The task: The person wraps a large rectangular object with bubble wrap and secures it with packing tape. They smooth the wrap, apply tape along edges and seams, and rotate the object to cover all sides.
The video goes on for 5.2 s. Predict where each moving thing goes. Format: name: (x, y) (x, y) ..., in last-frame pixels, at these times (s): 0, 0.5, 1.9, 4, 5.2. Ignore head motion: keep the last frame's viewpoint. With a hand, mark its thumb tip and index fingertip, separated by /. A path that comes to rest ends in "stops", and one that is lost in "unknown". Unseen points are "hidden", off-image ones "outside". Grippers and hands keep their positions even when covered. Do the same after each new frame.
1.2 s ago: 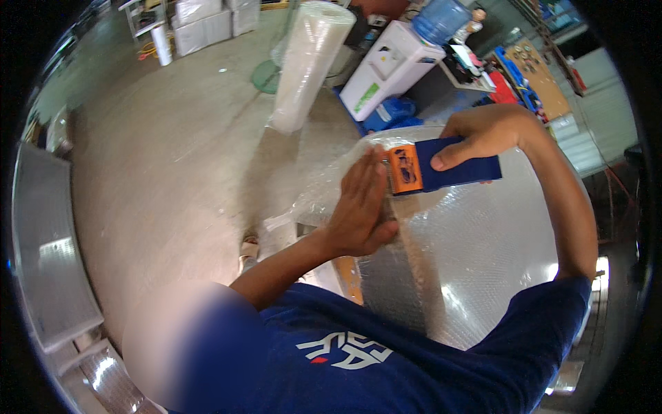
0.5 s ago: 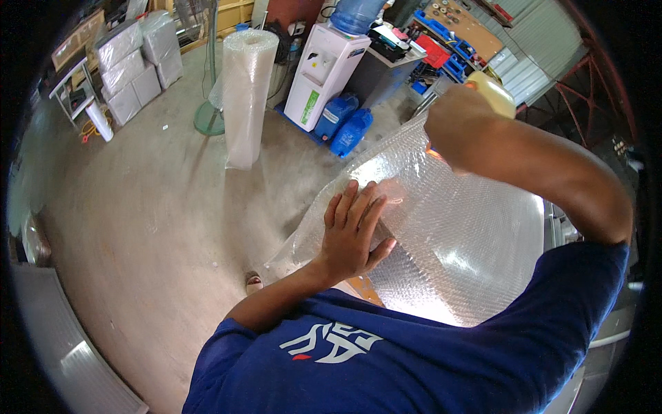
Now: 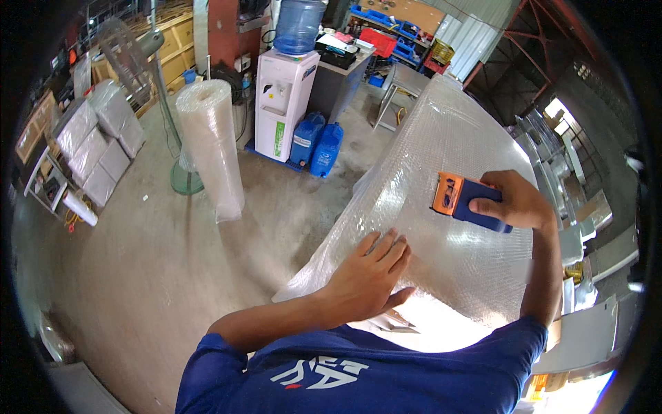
orange and blue tape dispenser: (470, 202) (388, 181) (446, 209) hidden hidden
left hand: (409, 288)/(407, 250) (344, 150)/(372, 156) (380, 214)/(374, 201) (191, 246)/(198, 241) (60, 302)/(64, 306)
right hand: (468, 209)/(482, 196) (391, 198)/(417, 183) (438, 195)/(465, 220) (352, 170)/(367, 160) (48, 257)/(53, 256)

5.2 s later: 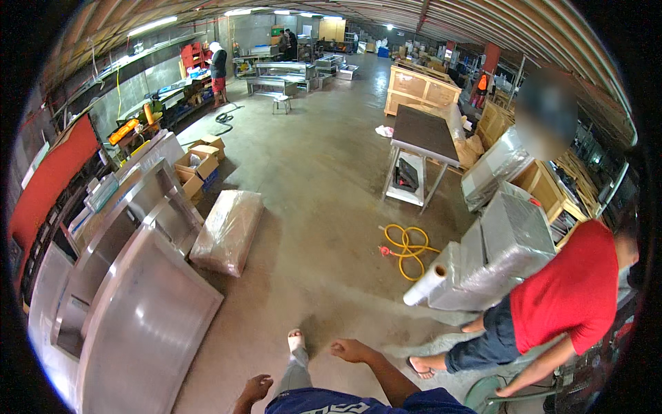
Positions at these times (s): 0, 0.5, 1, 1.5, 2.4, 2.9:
left hand: (272, 381)/(268, 377) (282, 215)/(281, 212) (256, 211)/(255, 219) (311, 126)/(311, 128) (329, 102)/(329, 105) (350, 72)/(350, 74)
right hand: (328, 352)/(331, 348) (345, 274)/(348, 282) (324, 162)/(328, 168) (354, 174)/(354, 181) (367, 120)/(365, 123) (371, 100)/(372, 104)

